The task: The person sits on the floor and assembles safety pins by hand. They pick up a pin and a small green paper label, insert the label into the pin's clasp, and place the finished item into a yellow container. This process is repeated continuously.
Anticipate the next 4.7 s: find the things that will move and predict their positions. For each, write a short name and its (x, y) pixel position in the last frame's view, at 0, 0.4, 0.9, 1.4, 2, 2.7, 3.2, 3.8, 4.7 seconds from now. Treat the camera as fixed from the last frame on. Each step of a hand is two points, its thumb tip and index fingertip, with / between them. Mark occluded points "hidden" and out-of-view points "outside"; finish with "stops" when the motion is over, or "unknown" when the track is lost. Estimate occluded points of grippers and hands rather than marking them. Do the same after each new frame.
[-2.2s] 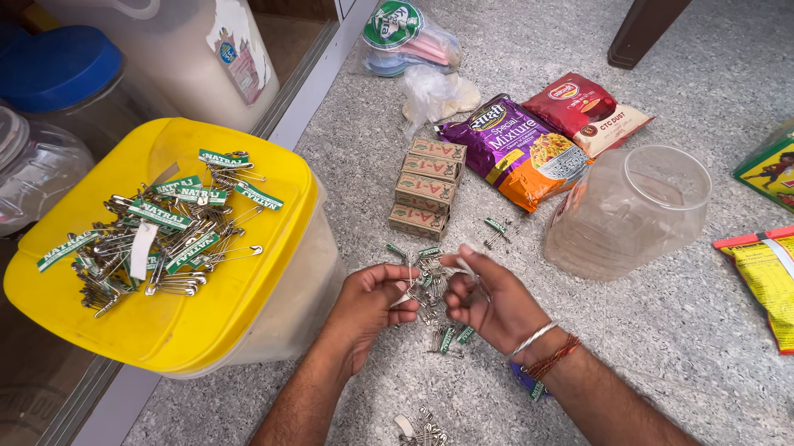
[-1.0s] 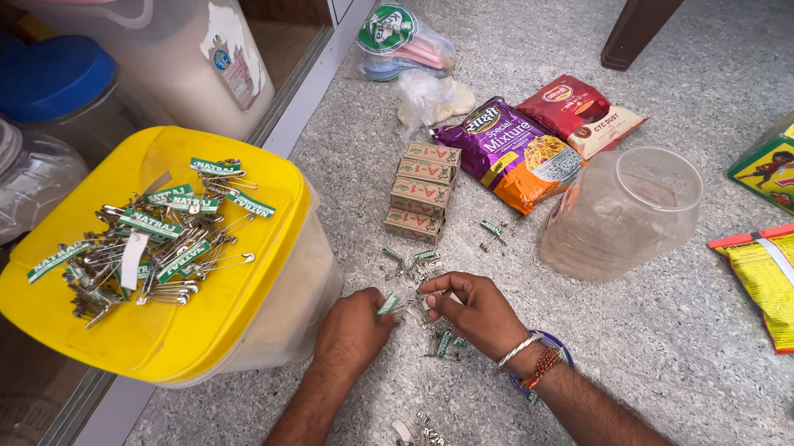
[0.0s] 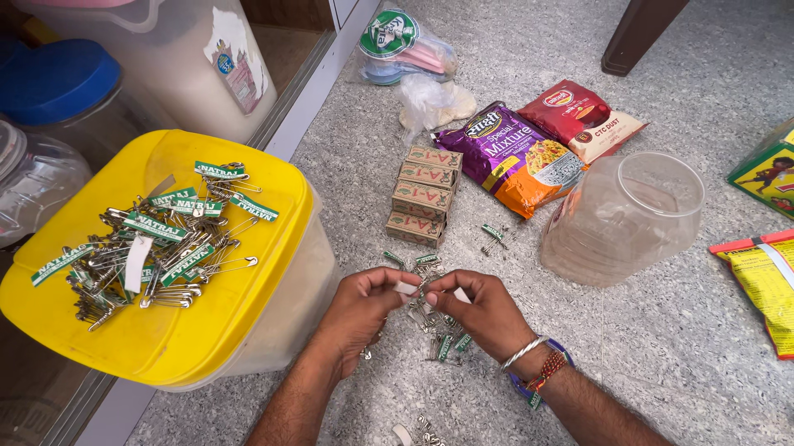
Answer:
safety pin bunch with white-backed label: (462, 296) (464, 293) (461, 296) (461, 293) (461, 290) (462, 287) (464, 284) (465, 285) (470, 280)
safety pin bunch with green label: (365, 353) (372, 353) (371, 348) (373, 338) (374, 337) (375, 343) (375, 340) (379, 337) (371, 347)
left hand: (407, 295)/(416, 284) (421, 289)/(419, 288) (402, 279)/(403, 285) (382, 272)/(388, 278) (405, 282)/(403, 287) (414, 286)/(418, 278) (411, 278)/(414, 285) (412, 278)/(414, 293) (411, 276)/(416, 278)
right hand: (431, 298)/(427, 296) (430, 296)/(429, 292) (432, 299)/(428, 295) (423, 326)/(424, 294) (429, 291)/(427, 290) (427, 292)/(421, 280) (430, 288)/(427, 269) (428, 288)/(425, 276) (435, 279)/(430, 273)

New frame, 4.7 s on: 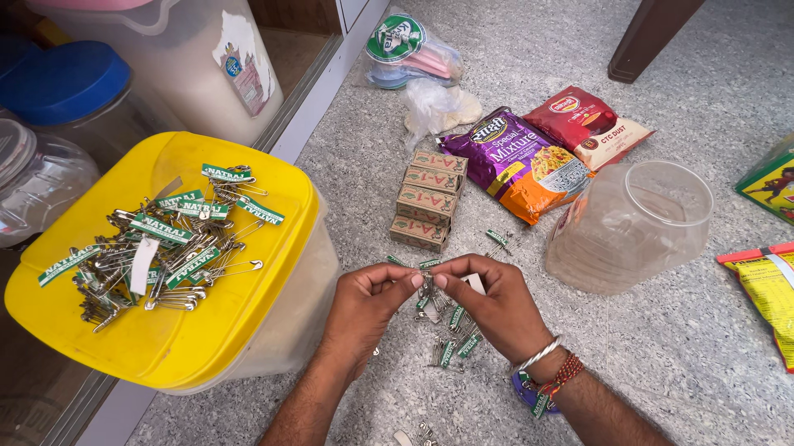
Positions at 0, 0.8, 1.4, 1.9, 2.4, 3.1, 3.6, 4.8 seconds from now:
safety pin bunch with white-backed label: (475, 285) (488, 293) (374, 274) (247, 182) (110, 266) stops
safety pin bunch with green label: (427, 289) (431, 292) (310, 266) (194, 204) (191, 212) (187, 223) stops
safety pin bunch with green label: (375, 351) hidden hidden hidden hidden (178, 178) stops
left hand: (417, 280)/(422, 282) (251, 200)/(248, 177) (118, 198)/(83, 136) outside/(29, 176) outside/(35, 175) (426, 289)/(418, 263) (407, 326)/(424, 279) (405, 273)/(399, 275)
right hand: (440, 283)/(436, 277) (446, 289)/(436, 288) (285, 281)/(297, 271) (122, 192)/(153, 181) outside (475, 289)/(474, 270) (442, 322)/(430, 281) (468, 272)/(459, 253)

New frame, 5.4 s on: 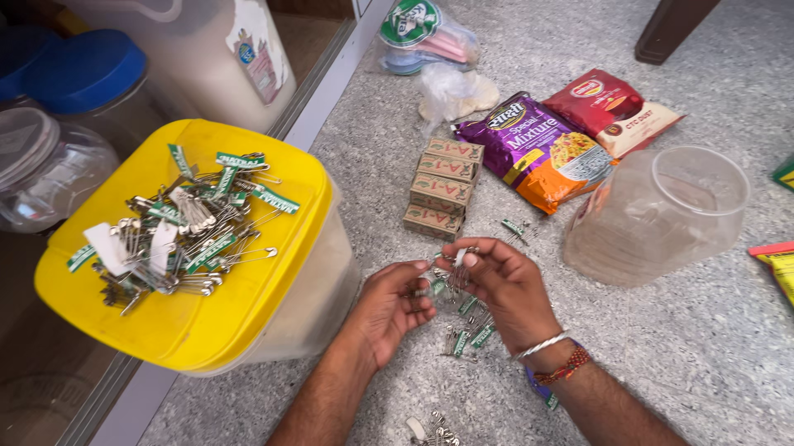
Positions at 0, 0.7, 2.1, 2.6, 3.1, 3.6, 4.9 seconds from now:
safety pin bunch with green label: (433, 286) (426, 301) (415, 288) (435, 285) (437, 285) (438, 290) (418, 289)
safety pin bunch with white-backed label: (459, 263) (457, 265) (449, 267) (453, 266) (456, 265) (457, 271) (440, 272)
left hand: (422, 266)/(422, 271) (442, 279)/(438, 288) (418, 264)/(423, 272) (415, 267)/(429, 268) (432, 265)/(427, 278) (439, 280)/(438, 283) (412, 268)/(431, 266)
right hand: (467, 259)/(455, 249) (474, 256)/(467, 242) (465, 266)/(456, 255) (458, 282)/(446, 259) (461, 279)/(446, 250) (457, 281)/(450, 247) (467, 259)/(457, 265)

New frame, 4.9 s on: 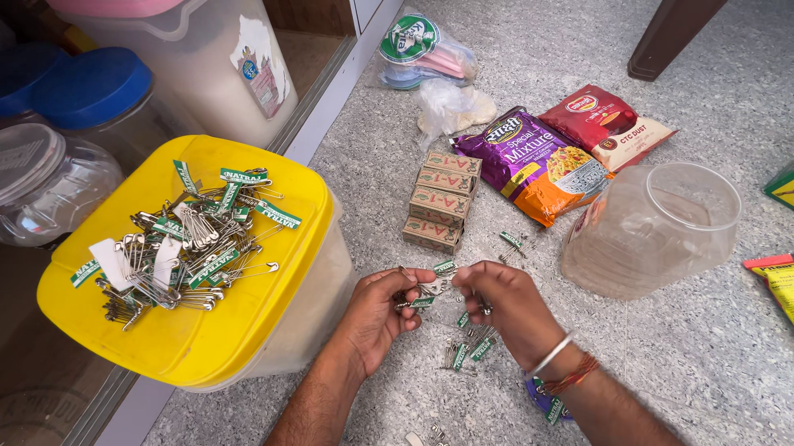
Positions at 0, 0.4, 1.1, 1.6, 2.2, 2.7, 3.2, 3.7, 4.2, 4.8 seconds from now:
safety pin bunch with green label: (418, 301) (411, 309) (425, 318) hidden hidden hidden (150, 247) stops
safety pin bunch with white-backed label: (439, 285) (453, 284) (469, 277) (463, 267) (459, 273) (296, 266) (213, 202) (121, 130) (156, 195) (156, 195)
left hand: (412, 281)/(430, 278) (418, 277)/(431, 275) (446, 288)/(440, 290) (446, 273)/(444, 281) (248, 240)/(237, 177) (102, 234)/(97, 163) (18, 213)/(21, 152) (43, 212)/(86, 171) outside (450, 336)/(447, 313)
right hand: (466, 272)/(456, 278) (447, 291)/(447, 297) (462, 279)/(463, 291) (476, 257)/(465, 273) (477, 287)/(462, 304) (275, 293)/(306, 309) (85, 204)/(152, 197) (53, 114)/(58, 115) (324, 181)/(305, 146) (476, 319)/(466, 302)

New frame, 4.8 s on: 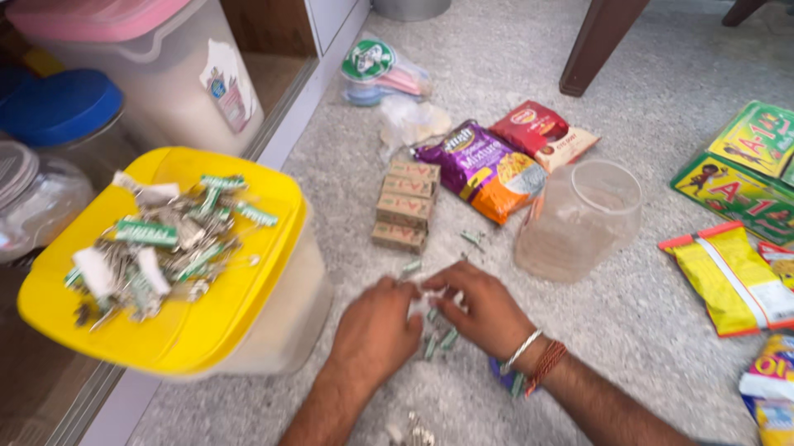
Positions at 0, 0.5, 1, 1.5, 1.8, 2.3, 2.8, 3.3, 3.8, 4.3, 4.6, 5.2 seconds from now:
safety pin bunch with paper label: hidden hidden (419, 314) (417, 303) (416, 302) (391, 294) (380, 306) (381, 310) (384, 312) (380, 311) (377, 311) (373, 311)
safety pin bunch with green label: (432, 313) (432, 313) (432, 313) (432, 313) (432, 313) (432, 313) (432, 313) (432, 313) (422, 301) (417, 291) (401, 296) (381, 302)
left hand: (418, 319)/(414, 300) (422, 370)/(413, 343) (416, 325)/(407, 318) (412, 306)/(414, 305) (411, 299)/(409, 301) (379, 275)/(382, 281) (384, 277)/(386, 280) (387, 280)/(389, 285) (399, 290)/(399, 286) (424, 295)/(423, 291) (399, 279)/(399, 286) (375, 281)/(382, 286)
right hand: (439, 303)/(430, 289) (435, 320)/(432, 312) (428, 314)/(416, 306) (423, 304)/(419, 300) (425, 303)/(434, 299) (443, 295)/(440, 287) (447, 311)/(446, 304) (453, 314)/(445, 295) (445, 307)/(432, 290) (436, 297)/(424, 284) (443, 280)/(439, 270) (434, 301)/(431, 284)

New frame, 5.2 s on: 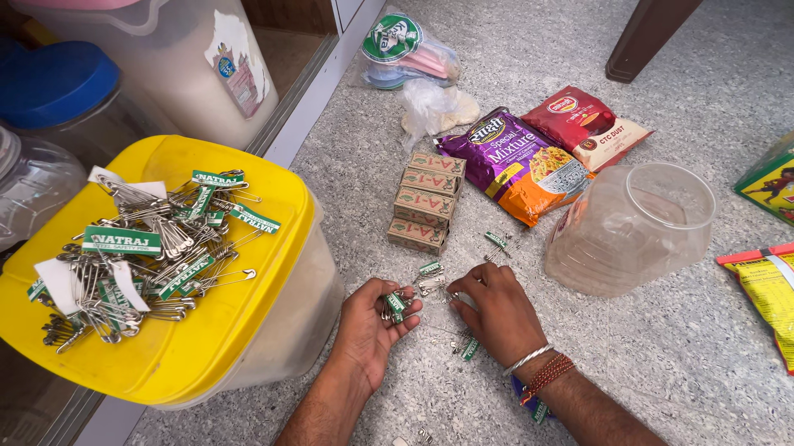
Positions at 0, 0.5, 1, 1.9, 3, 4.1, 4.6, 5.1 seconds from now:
safety pin bunch with green label: (396, 305) (397, 313) (397, 327) (386, 298) (391, 304) (390, 313) (381, 312) (383, 320)
safety pin bunch with white-backed label: (432, 285) (437, 293) (430, 292) (424, 288) (431, 292) (390, 304) (379, 307) (382, 317)
safety pin bunch with green label: (429, 269) (429, 269) (429, 269) (429, 269) (429, 269) (429, 269) (432, 278) (431, 289)
left hand: (390, 282)/(397, 287) (395, 283)/(401, 287) (414, 290)/(416, 289) (418, 287)/(423, 281) (424, 300)/(429, 291) (381, 272)/(397, 286) (373, 267)/(384, 287) (397, 282)/(386, 291)
right hand: (455, 306)/(452, 287) (454, 305)/(453, 297) (448, 286)/(443, 279) (442, 293)/(439, 276) (445, 287)/(435, 283) (459, 276)/(460, 261) (459, 307)/(425, 277) (438, 287)/(434, 278)

